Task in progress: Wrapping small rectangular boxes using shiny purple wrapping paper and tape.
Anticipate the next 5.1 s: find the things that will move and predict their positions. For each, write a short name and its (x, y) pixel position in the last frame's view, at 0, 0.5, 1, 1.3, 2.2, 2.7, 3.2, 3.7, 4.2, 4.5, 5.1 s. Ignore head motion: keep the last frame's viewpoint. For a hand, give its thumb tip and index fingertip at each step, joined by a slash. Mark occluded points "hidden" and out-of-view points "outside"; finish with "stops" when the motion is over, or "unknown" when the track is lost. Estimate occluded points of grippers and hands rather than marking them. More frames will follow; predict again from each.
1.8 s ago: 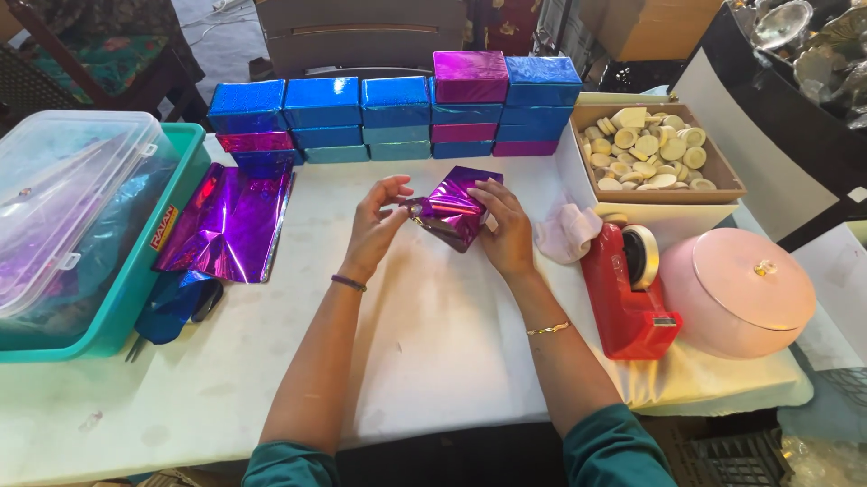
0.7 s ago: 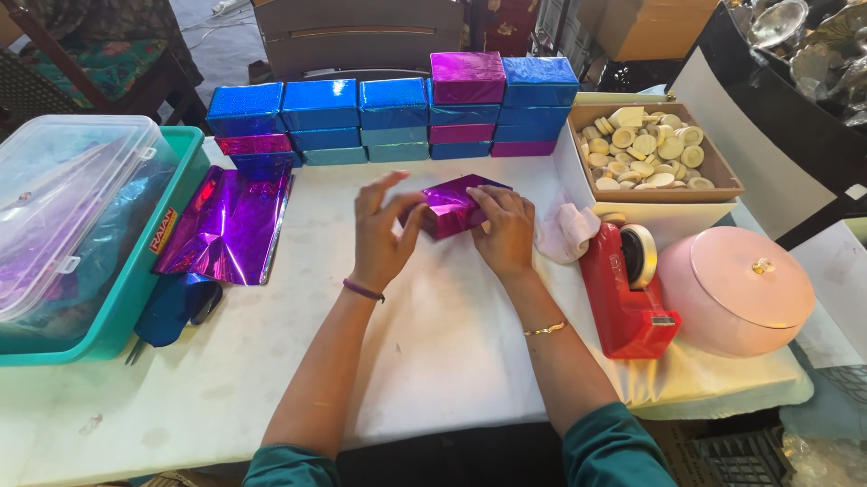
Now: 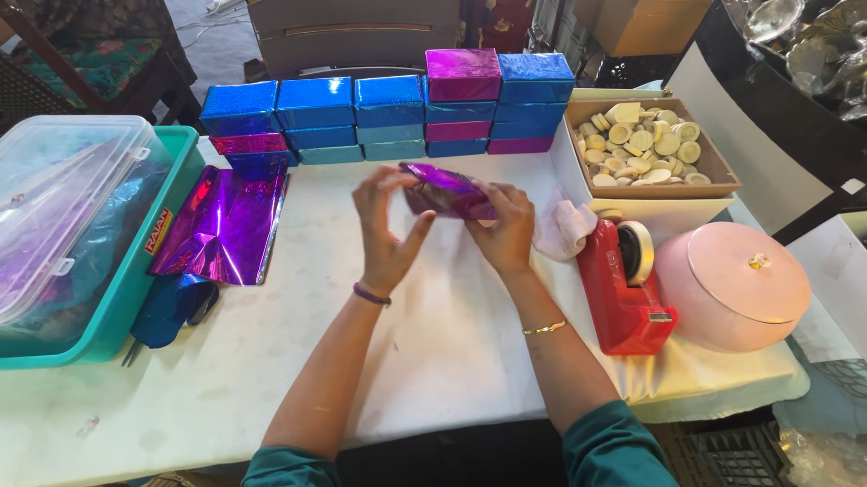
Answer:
purple foil-wrapped box: (451, 193) (431, 214) (428, 216) (429, 218) (448, 218) stops
left hand: (438, 212)/(413, 182) (437, 216)/(428, 191) (419, 200)/(420, 187) (421, 201)/(419, 186) (395, 195)/(420, 175) (431, 211)/(434, 191) (432, 205)/(435, 192) (439, 219)/(438, 192) (426, 212)/(432, 192) (423, 207)/(434, 189) (438, 211)/(437, 194)
right hand: (469, 216)/(474, 181) (440, 243)/(441, 213) (438, 246)/(437, 209) (440, 219)/(435, 202) (467, 199)/(457, 194) (463, 205)/(454, 200) (452, 213)/(461, 184) stops

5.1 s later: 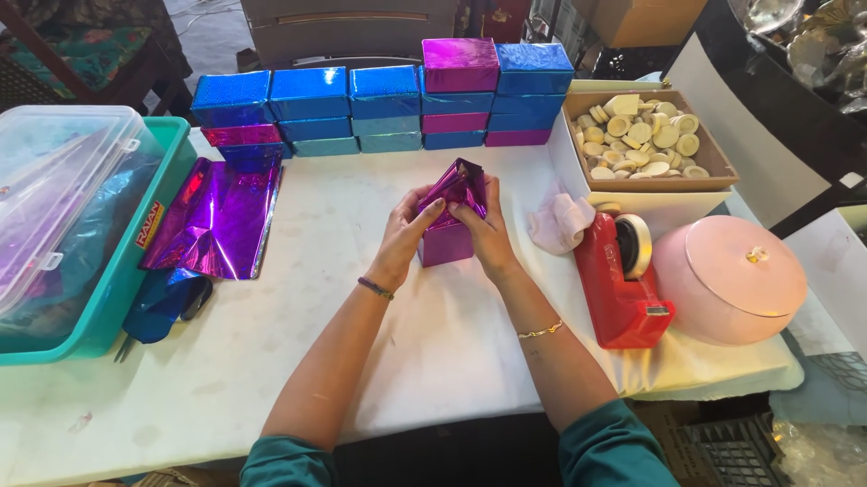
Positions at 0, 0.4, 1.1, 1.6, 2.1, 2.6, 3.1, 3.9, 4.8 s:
left hand: (441, 205)/(439, 187) (411, 190)/(387, 148) (437, 206)/(422, 196) (443, 208)/(426, 179) (445, 208)/(428, 178) (446, 208)/(429, 179) (442, 206)/(433, 180) (447, 209)/(415, 180) (444, 208)/(427, 200)
right hand: (454, 204)/(467, 178) (448, 209)/(462, 178) (492, 190)/(476, 179) (485, 197)/(479, 192) (480, 196)/(477, 196) (481, 204)/(473, 178) (478, 206)/(477, 199) (490, 215)/(478, 161) (471, 211)/(477, 168)

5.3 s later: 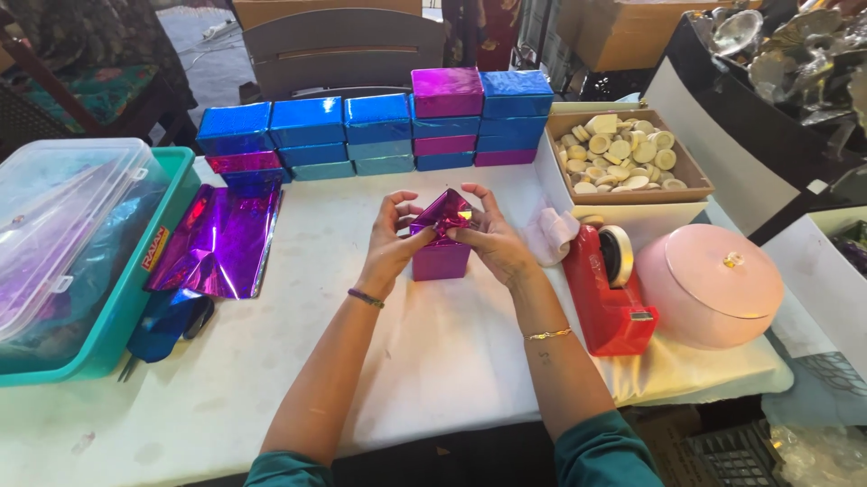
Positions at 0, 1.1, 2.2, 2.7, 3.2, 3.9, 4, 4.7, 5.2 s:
left hand: (433, 232)/(417, 197) (427, 186)/(433, 180) (450, 205)/(435, 193) (438, 219)/(443, 204) (434, 224)/(438, 216) (441, 214)/(437, 195) (440, 211)/(438, 190) (428, 202)/(435, 201) (433, 215)/(430, 207)
right hand: (452, 233)/(464, 186) (445, 231)/(452, 220) (443, 229)/(451, 226) (446, 225)/(455, 213) (448, 225)/(448, 213) (449, 226)/(460, 216) (448, 224)/(464, 210) (443, 223)/(452, 212) (440, 225)/(446, 214)

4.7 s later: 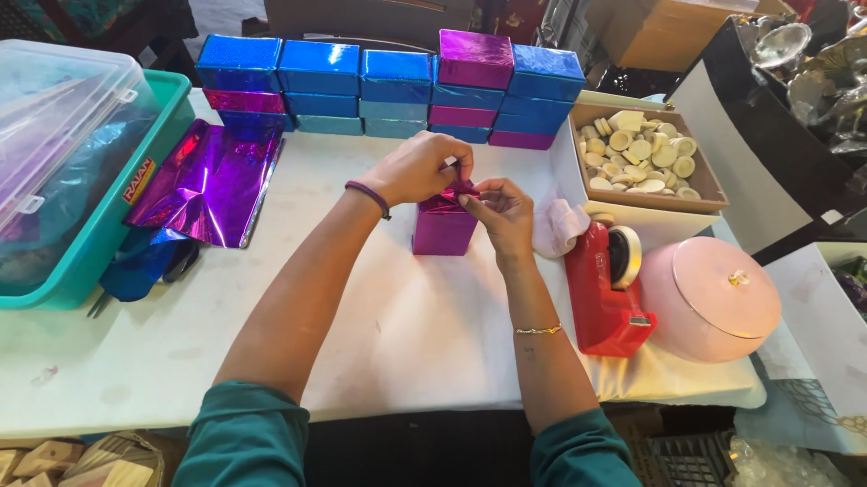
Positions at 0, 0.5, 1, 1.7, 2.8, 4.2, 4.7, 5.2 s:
purple foil-wrapped box: (444, 221) (444, 219) (458, 219) (451, 218) (438, 209) (405, 198) (420, 206) (423, 208)
left hand: (453, 174)/(461, 175) (454, 189)/(452, 180) (456, 217)/(465, 203) (450, 207)/(447, 172) (445, 213)/(439, 173) (393, 187)/(384, 163) (425, 204)/(412, 174) (429, 206)/(414, 176)
right hand: (463, 199)/(473, 189) (459, 200)/(467, 190) (472, 195)/(474, 188) (466, 221)/(464, 211) (455, 216)/(458, 205) (660, 310)/(665, 309) (661, 308)/(665, 312) (671, 309)/(674, 307)

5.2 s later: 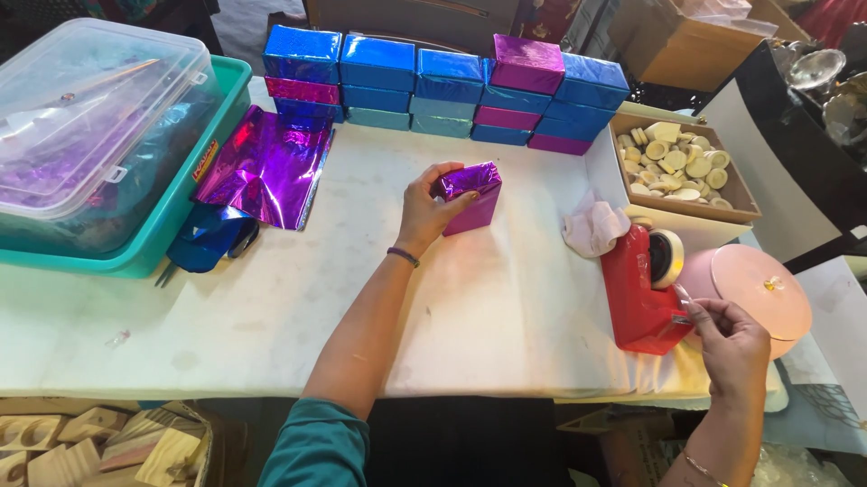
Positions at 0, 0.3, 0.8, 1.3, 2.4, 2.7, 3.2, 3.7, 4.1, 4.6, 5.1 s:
purple foil-wrapped box: (469, 198) (469, 196) (471, 195) (470, 194) (474, 192) (473, 192) (475, 194) (482, 202) (520, 179) (472, 181) (464, 196)
piece of clear tape: (684, 295) (689, 320) (596, 253) (500, 184) (487, 195) (481, 198) hidden hidden hidden hidden hidden
left hand: (475, 195)/(463, 167) (475, 195)/(464, 166) (477, 192)/(465, 165) (476, 192)/(464, 165) (480, 193)/(468, 166) (480, 192)/(469, 165) (481, 196)/(471, 167) (484, 205)/(478, 174) (440, 167)/(437, 172) (435, 174)/(413, 165) (423, 161)/(406, 165)
right hand: (692, 305)/(694, 303) (689, 327)/(724, 315) (606, 306)/(614, 297) (502, 194)/(502, 189) (485, 195)/(512, 188) (483, 197)/(515, 196) (477, 207)/(509, 214) (481, 216)/(493, 176) (493, 205)/(508, 183) (478, 226)/(521, 155) (480, 247)/(492, 171)

